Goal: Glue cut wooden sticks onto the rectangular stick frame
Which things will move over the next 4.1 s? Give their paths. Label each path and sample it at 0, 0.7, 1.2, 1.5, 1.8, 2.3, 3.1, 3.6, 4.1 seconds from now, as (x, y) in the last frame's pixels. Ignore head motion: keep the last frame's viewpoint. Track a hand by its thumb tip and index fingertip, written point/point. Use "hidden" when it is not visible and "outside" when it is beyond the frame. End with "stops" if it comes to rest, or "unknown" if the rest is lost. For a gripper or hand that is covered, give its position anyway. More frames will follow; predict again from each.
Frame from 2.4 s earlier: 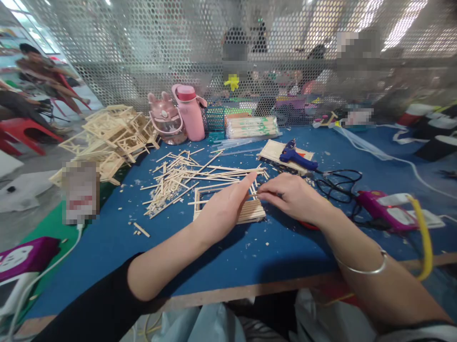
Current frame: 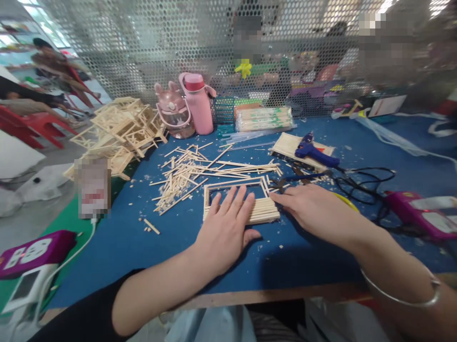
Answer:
blue hot glue gun: (313, 153) (313, 153) (313, 153) (305, 151) (318, 142) (368, 117) (305, 174) stops
thin wooden stick: (244, 199) hidden hidden hidden hidden hidden (210, 162) stops
left hand: (261, 233)/(255, 197) (249, 218)/(253, 200) (250, 221)/(253, 202) (248, 221)/(252, 202) (248, 214)/(248, 199) (233, 194)/(244, 192) (197, 190)/(201, 187) stops
right hand: (286, 206)/(270, 200) (279, 196)/(268, 194) (285, 177)/(276, 168) (307, 157)/(309, 144) (317, 147)/(317, 138) (352, 128)/(350, 128) (315, 180)/(310, 184) (313, 181)/(308, 184) (312, 181)/(311, 182)

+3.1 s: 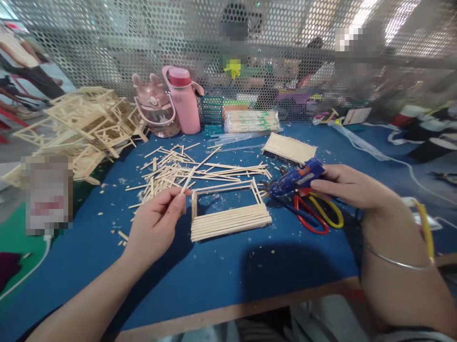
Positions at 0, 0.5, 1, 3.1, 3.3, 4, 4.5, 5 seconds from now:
blue hot glue gun: (297, 179) (294, 181) (295, 178) hidden (302, 150) (306, 155) stops
thin wooden stick: (201, 166) (201, 166) (200, 166) (199, 178) (219, 182) (231, 206) (227, 209) (228, 209)
left hand: (185, 197)/(190, 193) (190, 199)/(194, 195) (188, 197)/(192, 195) (185, 196)/(191, 189) (191, 200)/(198, 193) (216, 201)/(224, 190) (174, 196)/(181, 190) (192, 221)/(211, 214)

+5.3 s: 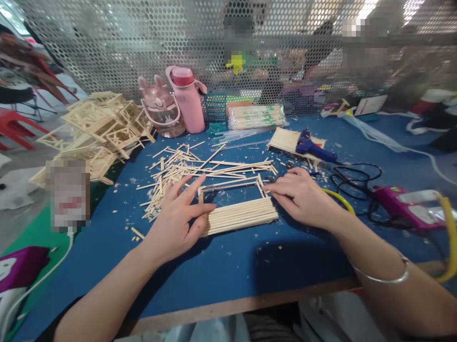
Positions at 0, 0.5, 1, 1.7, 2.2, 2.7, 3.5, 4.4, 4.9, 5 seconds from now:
left hand: (201, 216)/(215, 210) (189, 204)/(192, 205) (191, 210)/(193, 218) (197, 229)/(191, 233) (209, 236)/(194, 247) (240, 224)/(233, 196) (253, 221)/(247, 203) (217, 195)/(215, 170) (191, 175)/(195, 174) (189, 175)/(194, 174)
right hand: (277, 192)/(264, 193) (286, 197)/(275, 202) (284, 198)/(271, 203) (256, 229)/(248, 200) (239, 243)/(231, 211) (293, 180)/(297, 142) (246, 249)/(243, 197) (286, 169)/(279, 160) (270, 179)/(263, 175) (268, 181)/(261, 176)

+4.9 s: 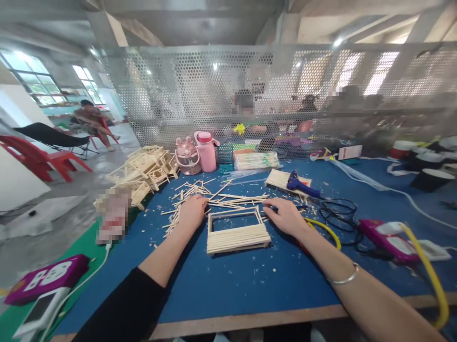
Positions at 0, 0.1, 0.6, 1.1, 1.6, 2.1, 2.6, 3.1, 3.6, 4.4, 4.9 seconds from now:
thin wooden stick: (237, 200) (237, 200) (237, 202) (271, 196) (235, 212) (238, 226) (238, 214) (239, 226) stops
left hand: (206, 204)/(209, 203) (205, 203)/(208, 203) (203, 197)/(205, 197) (241, 230)/(245, 238) (210, 213)/(211, 216) (216, 224)/(220, 226) (210, 214)/(209, 216) (210, 221)/(207, 225) (214, 229)/(206, 228) stops
right hand: (266, 208)/(262, 205) (265, 209)/(261, 206) (268, 207)/(264, 202) (257, 205)/(250, 216) (265, 218)/(260, 220) (266, 228)/(258, 228) (274, 217)/(268, 215) (271, 222)/(264, 223) (271, 223)/(267, 223) (269, 222)/(266, 226) (269, 224)/(265, 227)

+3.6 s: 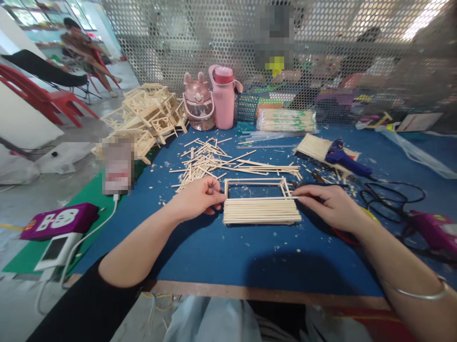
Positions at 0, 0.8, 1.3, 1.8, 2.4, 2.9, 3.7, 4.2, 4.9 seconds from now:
left hand: (229, 197)/(219, 195) (232, 195)/(222, 193) (231, 195)/(223, 194) (233, 197)/(223, 195) (236, 199)/(226, 199) (289, 218)/(286, 192) (288, 220)/(286, 199) (289, 221)/(284, 200) (218, 213)/(226, 195)

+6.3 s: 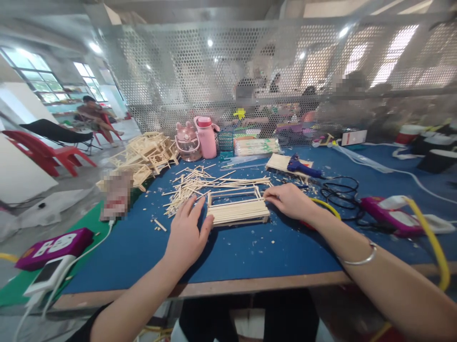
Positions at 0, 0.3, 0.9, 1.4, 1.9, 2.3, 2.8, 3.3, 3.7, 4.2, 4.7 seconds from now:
blue-handled cutting pliers: hidden (276, 192) (276, 192) (276, 192) (274, 152) (273, 160) (298, 154) (263, 187) (261, 187) (260, 185) (286, 167)
thin wooden stick: (239, 202) (253, 180) (248, 191) (250, 184) (259, 193) (259, 197) (247, 184) (236, 180) (238, 182) (234, 181) (232, 181)
left hand: (210, 217)/(205, 200) (239, 194)/(242, 179) (257, 195)/(255, 199) (245, 187)/(246, 189) (255, 195)/(258, 200) (260, 197)/(261, 211) (252, 187)/(255, 201) (241, 179)/(245, 186) (243, 181)/(247, 190) (243, 179)/(240, 196) (239, 180)/(244, 184)
right hand: (269, 197)/(265, 202) (276, 183)/(270, 186) (267, 195)/(256, 193) (290, 215)/(298, 212) (298, 161)/(297, 174) (295, 205)/(265, 167) (298, 199)/(275, 156) (282, 207)/(255, 180) (279, 209)/(254, 185) (272, 201)/(264, 180) (290, 191)/(278, 179)

